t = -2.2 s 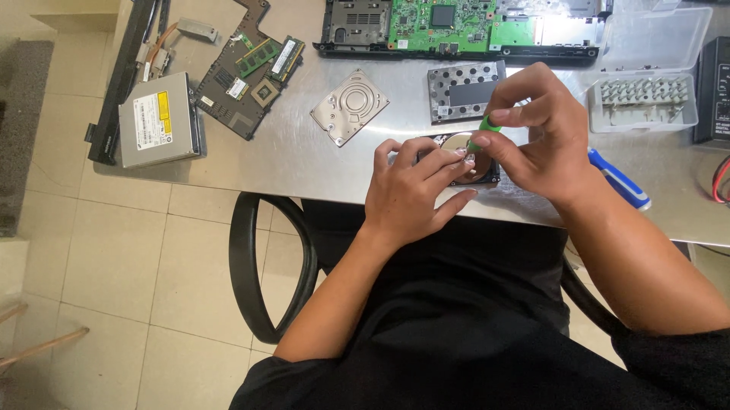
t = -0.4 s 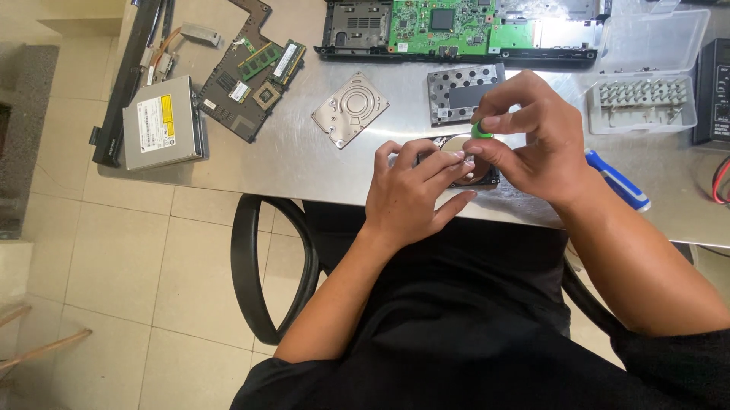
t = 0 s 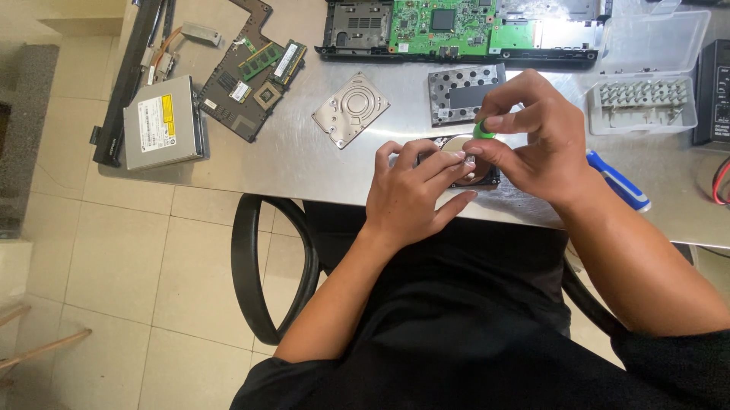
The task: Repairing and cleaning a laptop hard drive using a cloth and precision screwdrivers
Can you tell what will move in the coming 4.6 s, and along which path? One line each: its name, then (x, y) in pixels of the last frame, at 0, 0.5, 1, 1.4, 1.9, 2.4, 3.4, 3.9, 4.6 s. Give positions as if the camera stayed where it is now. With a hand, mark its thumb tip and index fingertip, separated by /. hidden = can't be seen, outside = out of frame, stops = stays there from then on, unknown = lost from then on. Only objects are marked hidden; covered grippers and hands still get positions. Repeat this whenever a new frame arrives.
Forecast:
green precision screwdriver: (479, 136) (482, 136) (545, 96) (459, 194) (408, 189) (383, 155) (364, 153) stops
left hand: (474, 190)/(467, 168) (475, 189)/(467, 168) (468, 185)/(464, 163) (451, 203)/(461, 177) (423, 191)/(419, 176) (388, 151)/(380, 148) (354, 144)/(355, 121) (437, 125)/(445, 85) (372, 113)/(367, 68)
right hand: (470, 144)/(501, 126) (468, 150)/(502, 125) (582, 87)/(624, 69) (478, 213)/(491, 210) (512, 190)/(518, 186) (510, 161)/(508, 156) (525, 162)/(532, 152) (530, 163)/(533, 154) (525, 165)/(523, 158)

